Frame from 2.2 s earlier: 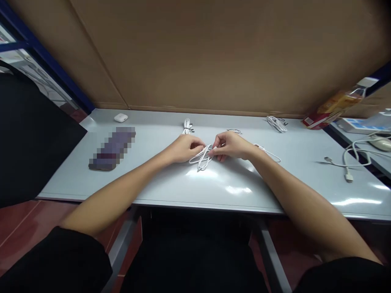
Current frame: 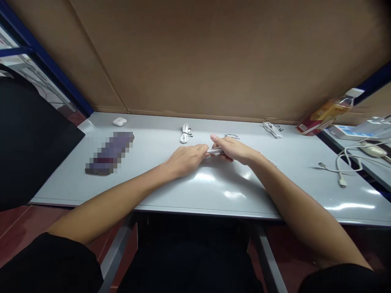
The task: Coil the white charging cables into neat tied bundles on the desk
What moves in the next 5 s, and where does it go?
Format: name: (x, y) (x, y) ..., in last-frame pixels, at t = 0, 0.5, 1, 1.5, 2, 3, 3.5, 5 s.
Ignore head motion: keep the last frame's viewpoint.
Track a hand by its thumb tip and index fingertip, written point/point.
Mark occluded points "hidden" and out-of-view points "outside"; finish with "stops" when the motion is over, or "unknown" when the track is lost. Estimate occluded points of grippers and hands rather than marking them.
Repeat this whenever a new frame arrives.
white charging cable: (213, 151) (205, 142) (202, 139) (201, 133) (211, 143) (205, 135) stops
black twist tie: (232, 136) (232, 137) (207, 130) (195, 132) (205, 141) hidden hidden hidden
left hand: (207, 153)/(202, 157) (202, 145)/(195, 151) (202, 143)/(195, 149) (204, 131)/(196, 143) (212, 144)/(203, 154) (203, 134)/(198, 152) (202, 136)/(198, 154) (206, 136)/(209, 142)
right hand: (211, 133)/(219, 152) (236, 140)/(239, 141) (213, 132)/(217, 138) (199, 139)/(205, 145) (205, 155)/(200, 140) (201, 144)/(205, 150) (200, 145)/(203, 150) (204, 140)/(204, 149)

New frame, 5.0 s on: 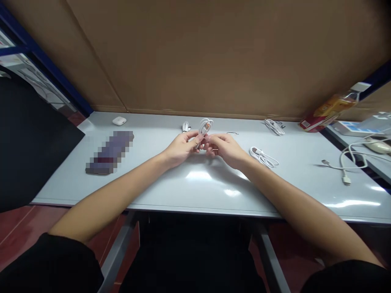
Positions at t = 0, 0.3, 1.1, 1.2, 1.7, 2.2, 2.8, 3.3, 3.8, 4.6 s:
white charging cable: (203, 134) (202, 133) (203, 133) (206, 132) (202, 133) (202, 136) (205, 139) (198, 141) (193, 130) (191, 129)
white charging cable: (263, 157) (263, 157) (263, 157) (263, 157) (263, 157) (263, 157) (263, 157) (263, 157) (263, 157) (205, 156)
left hand: (206, 134)/(209, 141) (206, 134)/(209, 138) (208, 138)/(211, 136) (209, 138)/(213, 135) (205, 136)/(205, 144) (206, 137)/(206, 145) (206, 145)/(201, 132) (203, 152)/(201, 146) (195, 140)/(194, 134) (210, 151)/(200, 155)
right hand: (204, 139)/(204, 148) (207, 141)/(205, 140) (206, 137)/(207, 143) (205, 136)/(210, 145) (207, 138)/(208, 140) (208, 138)/(205, 143) (205, 144)/(211, 150) (211, 141)/(211, 145) (256, 149)/(250, 138) (217, 150)/(220, 153)

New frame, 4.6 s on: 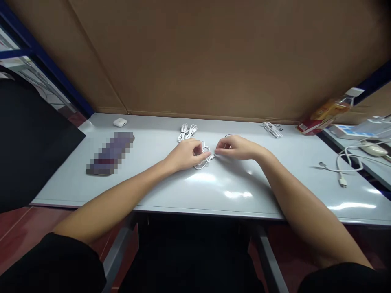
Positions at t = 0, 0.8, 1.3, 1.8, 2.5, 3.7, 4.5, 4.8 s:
white charging cable: (205, 158) (201, 151) (205, 155) (203, 154) (204, 155) (201, 164) (203, 151) (203, 149)
left hand: (210, 153)/(200, 157) (192, 155)/(199, 140) (193, 157)/(197, 134) (203, 153)/(205, 142) (210, 155)/(200, 151) (166, 149)/(169, 146) (211, 161)/(206, 156) (204, 154)/(204, 157)
right hand: (216, 152)/(220, 155) (226, 144)/(226, 140) (216, 152)/(216, 152) (206, 149)/(205, 150) (207, 156)/(207, 156) (244, 150)/(243, 145) (206, 150)/(219, 151) (206, 150)/(213, 147)

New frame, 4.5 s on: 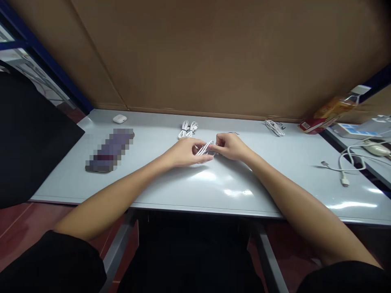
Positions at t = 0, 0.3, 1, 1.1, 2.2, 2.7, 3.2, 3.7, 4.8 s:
white charging cable: (205, 149) (205, 147) (206, 148) (205, 148) (206, 143) (206, 147) (208, 150) (208, 147) (203, 134)
black twist tie: (233, 133) (233, 133) (233, 133) (233, 133) (233, 133) (233, 133) (233, 133) hidden (198, 136)
left hand: (212, 159)/(207, 154) (205, 152)/(205, 155) (203, 153)/(208, 148) (203, 151)/(207, 149) (204, 149)/(205, 143) (203, 150)/(202, 151) (209, 154)/(205, 152) (205, 150)/(199, 154) (200, 139)/(196, 149)
right hand: (207, 147)/(221, 149) (207, 147)/(214, 145) (208, 148)/(206, 150) (207, 150)/(205, 149) (205, 146)/(200, 146) (203, 141)/(201, 147) (204, 141)/(218, 154) (220, 129)/(226, 142) (205, 141)/(201, 145)

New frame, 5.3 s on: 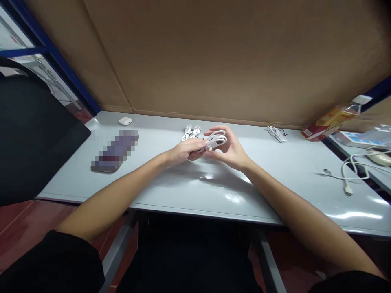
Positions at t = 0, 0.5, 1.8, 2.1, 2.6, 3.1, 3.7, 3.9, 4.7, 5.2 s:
left hand: (210, 142)/(199, 154) (207, 134)/(203, 150) (211, 138)/(207, 142) (213, 142)/(212, 147) (215, 153)/(208, 159) (210, 140)/(207, 148) (212, 139)/(211, 142) (211, 140)/(209, 139) (210, 142)/(210, 144) (212, 145)/(212, 149)
right hand: (205, 154)/(209, 137) (203, 147)/(205, 147) (209, 141)/(210, 149) (213, 139)/(216, 150) (209, 145)/(212, 151) (214, 145)/(209, 144) (214, 140)/(210, 144) (211, 138)/(212, 144) (214, 145)/(214, 146) (214, 147)/(220, 153)

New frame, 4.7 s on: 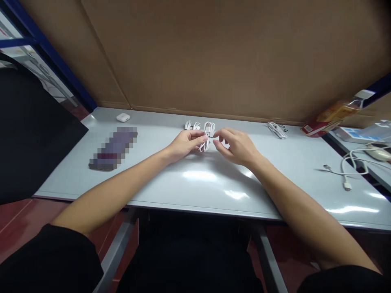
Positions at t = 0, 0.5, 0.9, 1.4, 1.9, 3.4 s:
left hand: (210, 137)/(210, 140) (212, 140)/(213, 145) (211, 142)/(214, 140) (212, 141)/(214, 138) (212, 142)/(210, 139) (209, 148)/(210, 134)
right hand: (215, 141)/(214, 142) (214, 143)/(220, 149) (212, 141)/(222, 146) (217, 139)/(221, 147) (211, 140)/(221, 147) (215, 145)/(214, 144)

